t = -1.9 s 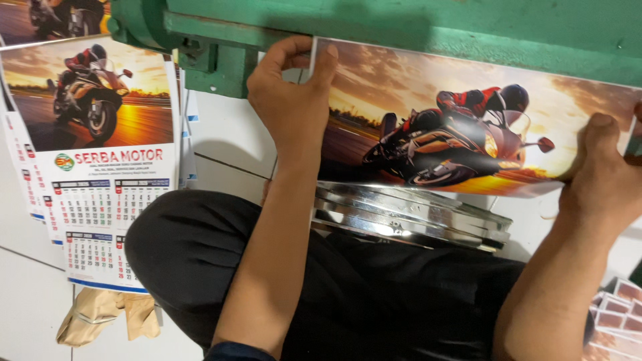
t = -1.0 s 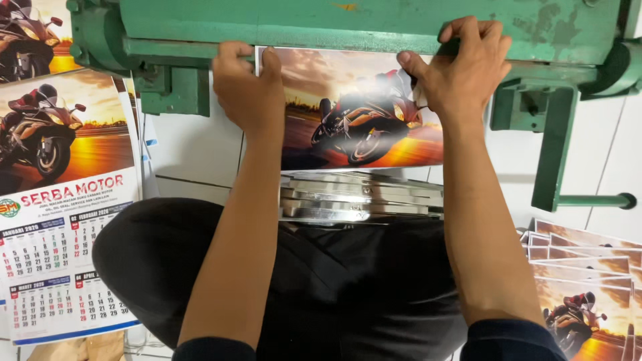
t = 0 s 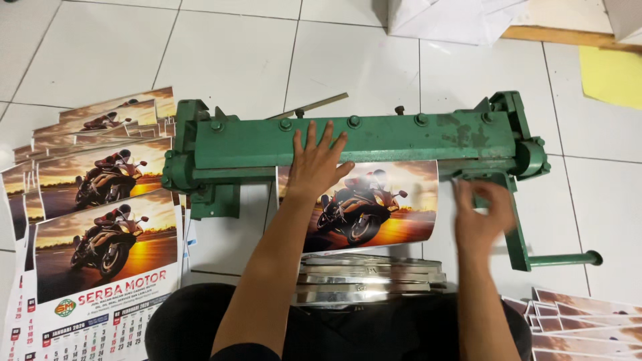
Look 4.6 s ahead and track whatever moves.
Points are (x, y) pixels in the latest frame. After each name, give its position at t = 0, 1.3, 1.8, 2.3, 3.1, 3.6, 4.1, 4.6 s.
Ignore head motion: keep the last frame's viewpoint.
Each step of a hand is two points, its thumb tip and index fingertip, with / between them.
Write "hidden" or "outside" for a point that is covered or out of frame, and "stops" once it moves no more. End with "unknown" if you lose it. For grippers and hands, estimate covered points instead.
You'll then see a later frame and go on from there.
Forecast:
motorcycle wall calendar: (359, 209) (364, 174) (364, 168) (353, 177) (354, 189) (355, 199) (354, 191) (353, 189)
green crimping machine lever: (518, 251) hidden hidden (576, 237) (508, 249) stops
left hand: (353, 170)/(345, 140) (372, 137)/(347, 136) (372, 178)/(349, 136) (357, 183)/(334, 165) (348, 208)/(345, 189) (350, 220)/(350, 191) (350, 207)/(349, 186) (360, 208)/(348, 173)

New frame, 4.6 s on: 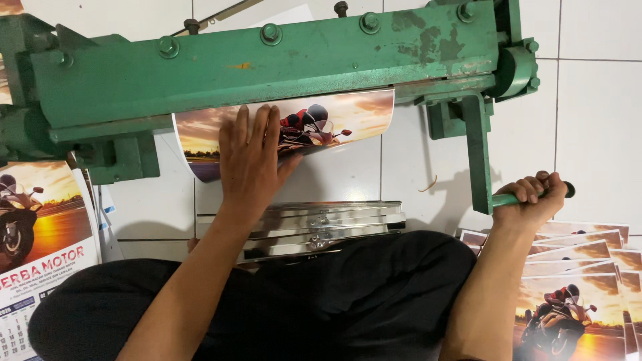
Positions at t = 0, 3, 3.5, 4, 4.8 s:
green crimping machine lever: (481, 186) (488, 183) (532, 180) (516, 183) (483, 189)
left hand: (300, 158)/(275, 115) (305, 165)/(278, 118) (304, 163)/(274, 117) (301, 163)/(277, 120) (292, 157)/(282, 128)
right hand: (553, 179)/(547, 185) (563, 187)/(555, 204) (626, 178)/(622, 192) (609, 183)/(605, 204) (384, 142)/(404, 130)

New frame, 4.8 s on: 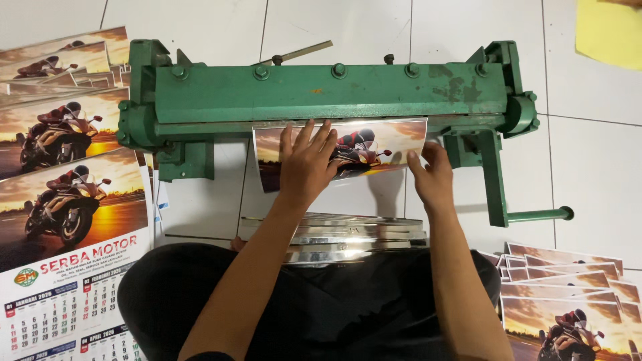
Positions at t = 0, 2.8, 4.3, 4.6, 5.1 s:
motorcycle wall calendar: (341, 153) outside (81, 260) stops
metal binding strip: hidden hidden (334, 197) (337, 191) (326, 110)
left hand: (337, 165)/(336, 138) (12, 282)/(58, 253) (327, 210)/(330, 200) (313, 201)/(317, 200) (287, 127)/(291, 139)
right hand: (413, 159)/(428, 153) (81, 164)/(65, 128) (341, 203)/(334, 202) (348, 200)/(341, 193) (367, 114)/(366, 120)

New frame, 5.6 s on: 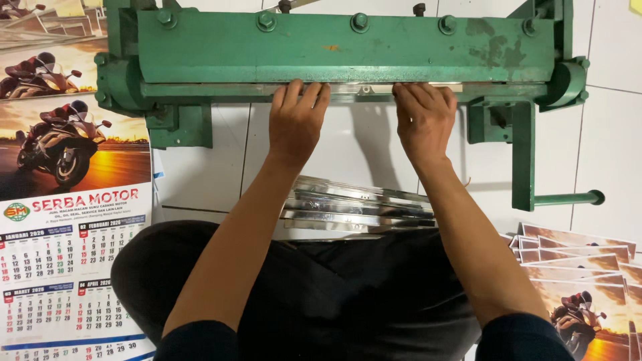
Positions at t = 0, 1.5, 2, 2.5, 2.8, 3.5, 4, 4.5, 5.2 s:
motorcycle wall calendar: (582, 326) (519, 333) (447, 228) (426, 262) (390, 269) (368, 161) (370, 148) (371, 146) (366, 143)
left hand: (321, 100)/(327, 94) outside/(443, 325) (361, 210)/(350, 159) outside/(323, 325) (314, 321)/(322, 310) (277, 128)/(263, 109) (271, 112)/(260, 98) stops
right hand: (400, 96)/(396, 94) outside/(420, 337) (615, 210)/outside outside (488, 296)/(497, 284) (460, 123)/(480, 109) (459, 127)/(475, 115) (461, 123)/(475, 111) (459, 115)/(471, 105)

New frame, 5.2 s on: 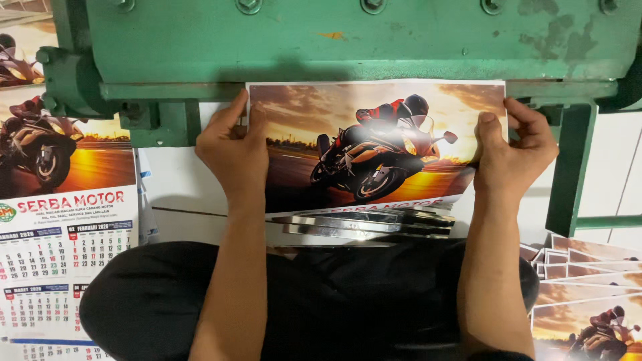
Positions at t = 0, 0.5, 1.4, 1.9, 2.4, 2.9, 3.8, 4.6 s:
motorcycle wall calendar: (371, 152) (371, 149) (373, 146) (372, 147) (370, 147) (357, 147) (362, 149) (362, 150)
left hand: (256, 115)/(242, 98) (257, 110)/(246, 96) (259, 108)/(249, 97) (266, 105)/(244, 96) (268, 94)/(239, 104) (290, 84)/(242, 92) (283, 100)/(253, 100) (280, 99)/(252, 98)
right hand: (490, 121)/(506, 109) (482, 119)/(490, 99) (485, 112)/(496, 93) (467, 109)/(493, 88) (450, 97)/(467, 94) (411, 81)/(436, 81) (409, 86)/(438, 88) (408, 87)/(439, 89)

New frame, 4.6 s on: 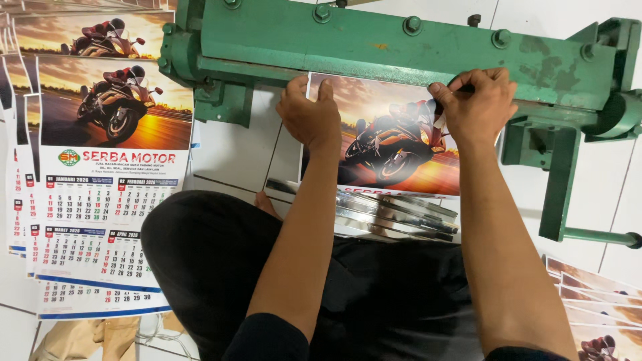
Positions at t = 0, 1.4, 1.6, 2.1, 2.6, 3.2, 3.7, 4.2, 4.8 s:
motorcycle wall calendar: (389, 140) (394, 142) (391, 140) (394, 143) (391, 144) (398, 133) (408, 123) (416, 99) (404, 109)
green crimping machine lever: (555, 213) (555, 213) (555, 213) (555, 213) (555, 213) (561, 213) (613, 109) outside (574, 223)
left hand: (329, 91)/(308, 87) (327, 86)/(304, 81) (322, 86)/(303, 81) (355, 86)/(341, 61) (408, 96)/(414, 53) (417, 89)/(413, 48) (427, 76)/(411, 57) (439, 113)/(417, 56) (412, 123)/(394, 100)
right hand: (433, 93)/(457, 97) (432, 94)/(454, 96) (427, 93)/(450, 95) (428, 91)/(449, 95) (430, 89)/(450, 95) outside/(621, 209) unknown

